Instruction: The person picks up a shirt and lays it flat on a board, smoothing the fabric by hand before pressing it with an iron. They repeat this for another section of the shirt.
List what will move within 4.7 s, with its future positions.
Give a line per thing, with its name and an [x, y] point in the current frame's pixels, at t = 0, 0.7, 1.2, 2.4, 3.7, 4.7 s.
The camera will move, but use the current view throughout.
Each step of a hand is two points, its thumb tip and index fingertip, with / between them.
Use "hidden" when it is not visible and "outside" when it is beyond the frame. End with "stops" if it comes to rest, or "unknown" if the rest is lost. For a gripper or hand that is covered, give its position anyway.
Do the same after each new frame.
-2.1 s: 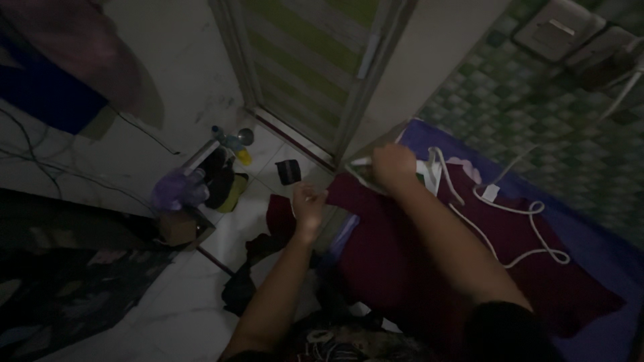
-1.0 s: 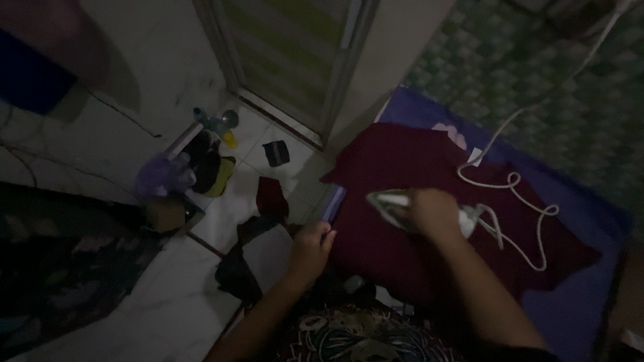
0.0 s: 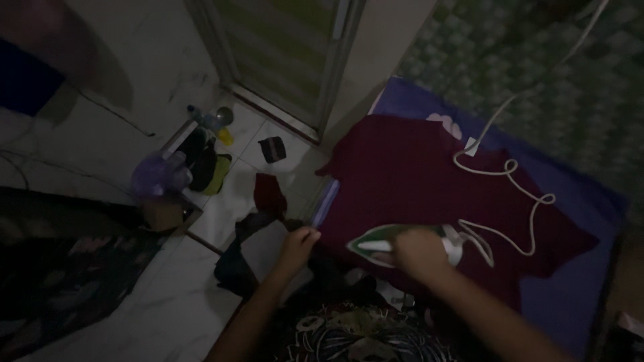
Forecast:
green and white iron: [402, 247] [391, 180] [372, 160] [426, 162] [542, 185] [534, 241]
maroon shirt: [433, 206] [439, 228] [438, 234] [432, 204] stops
left hand: [318, 232]/[317, 241] [322, 182]/[328, 188] [317, 188]/[320, 188] [299, 179]/[303, 178] [412, 201]/[411, 175] [419, 191]/[421, 168]
right hand: [377, 256]/[397, 243] [363, 183]/[381, 170] [356, 152]/[362, 151] [407, 161]/[425, 155] [517, 165]/[542, 167] [509, 224]/[529, 227]

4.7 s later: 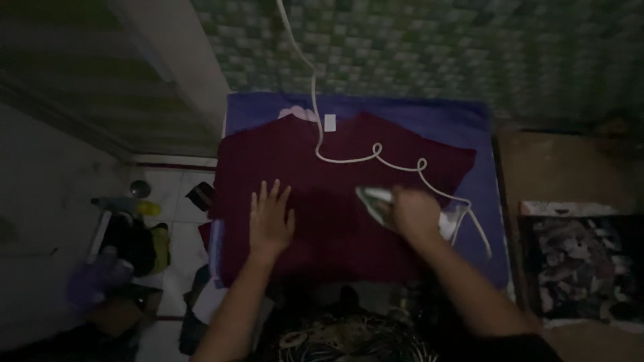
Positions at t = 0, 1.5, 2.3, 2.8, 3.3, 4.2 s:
green and white iron: [402, 212] [412, 240] [309, 261] [260, 270] [243, 257] [256, 245]
maroon shirt: [332, 201] [332, 201] [323, 203] [317, 207] [323, 214] [326, 203]
left hand: [292, 209]/[286, 187] [279, 231]/[262, 210] [215, 277]/[204, 275] [216, 280]/[209, 279] [222, 289]/[224, 287] [228, 294]/[224, 299]
right hand: [377, 206]/[396, 200] [384, 241]/[403, 233] [283, 271]/[301, 251] [232, 282]/[249, 260] [221, 272]/[237, 250] [232, 251]/[248, 236]

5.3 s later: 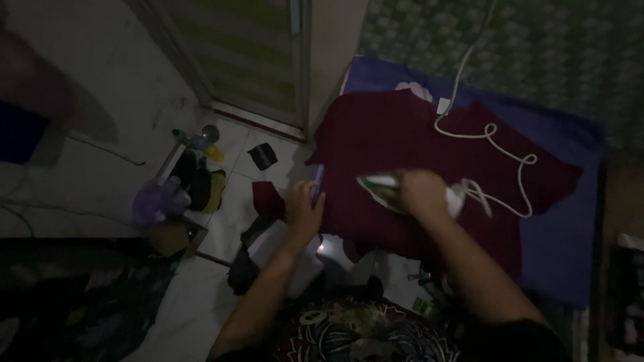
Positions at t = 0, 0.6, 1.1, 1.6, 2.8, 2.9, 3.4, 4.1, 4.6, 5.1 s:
green and white iron: [406, 193] [419, 198] [568, 218] [561, 148] [451, 104] [465, 135] [642, 184] outside outside outside
left hand: [325, 198]/[316, 184] [314, 186]/[308, 176] [412, 187]/[409, 158] [399, 183]/[386, 156] [346, 186]/[330, 158] [344, 188]/[326, 158] [438, 180]/[438, 148] [462, 178]/[457, 149] [483, 172]/[475, 142] [577, 194]/[578, 160]
right hand: [380, 194]/[397, 180] [398, 206]/[402, 200] [503, 215]/[520, 214] [483, 161]/[505, 157] [397, 124]/[421, 111] [420, 155]/[428, 150] [541, 196]/[569, 202] [535, 107]/[559, 111] [596, 148]/[624, 147] outside

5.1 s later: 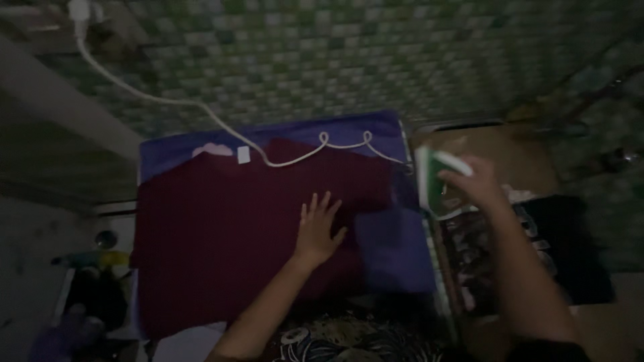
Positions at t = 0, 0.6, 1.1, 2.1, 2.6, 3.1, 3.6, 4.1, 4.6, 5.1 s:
green and white iron: [443, 181] [502, 149] [487, 145] [434, 170] stops
maroon shirt: [252, 236] [252, 236] [252, 236] [226, 261] [210, 299] [205, 331] [267, 289] [260, 177] [262, 220] [278, 245]
left hand: [344, 230]/[335, 199] [379, 215]/[372, 184] [362, 210]/[365, 184] [178, 358]/[206, 344] outside outside outside outside [136, 346]/[147, 333] outside
right hand: [440, 175]/[444, 169] [497, 160]/[507, 150] [475, 154]/[497, 145] [261, 256]/[255, 238] outside outside/[227, 343] [400, 283]/[391, 269] [450, 199]/[447, 184] [381, 273]/[382, 260] [383, 319]/[393, 309]

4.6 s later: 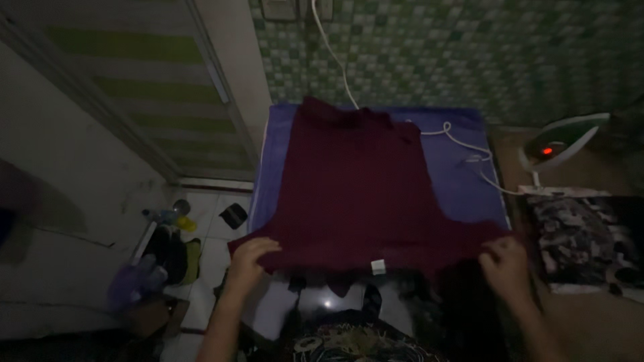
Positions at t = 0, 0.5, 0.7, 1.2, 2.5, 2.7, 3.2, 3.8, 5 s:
maroon shirt: [357, 196] [360, 227] [360, 218] [372, 215] [373, 217] [375, 221] [366, 217] [367, 215] [366, 222]
left hand: [264, 256]/[277, 246] [264, 304]/[278, 291] [290, 291]/[293, 268] [349, 161]/[335, 143] [298, 134]/[294, 132] [294, 140]/[282, 140] [291, 212]/[272, 206] [272, 241]/[272, 251] [288, 138]/[287, 138]
right hand: [487, 251]/[489, 240] [474, 308]/[482, 304] [462, 305]/[459, 291] [418, 188]/[427, 164] [454, 135]/[461, 122] [453, 132]/[462, 121] [445, 231]/[464, 228] [469, 246]/[471, 250] [443, 151]/[446, 137]

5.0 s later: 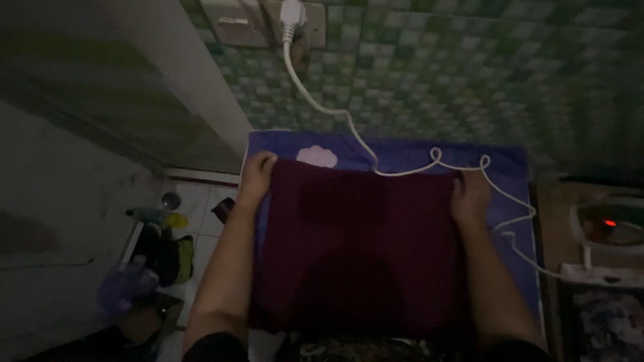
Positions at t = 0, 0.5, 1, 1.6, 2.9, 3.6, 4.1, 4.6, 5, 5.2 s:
maroon shirt: [360, 249] [368, 246] [371, 250] [371, 242] [366, 246] stops
left hand: [272, 157]/[272, 157] [268, 154]/[271, 155] [275, 169]/[273, 159] [269, 155]/[270, 166] [321, 201]/[300, 172] [320, 259]/[304, 223] [285, 263]/[263, 235] [257, 261]/[251, 259] [253, 270]/[250, 271] [252, 274]/[248, 274]
right hand: [456, 181]/[462, 164] [478, 170]/[475, 172] [480, 166]/[477, 171] [466, 184]/[469, 180] [425, 198]/[439, 169] [390, 271]/[406, 237] [369, 284]/[385, 250] [304, 279]/[303, 245] [273, 252]/[264, 224] [270, 224]/[263, 197]

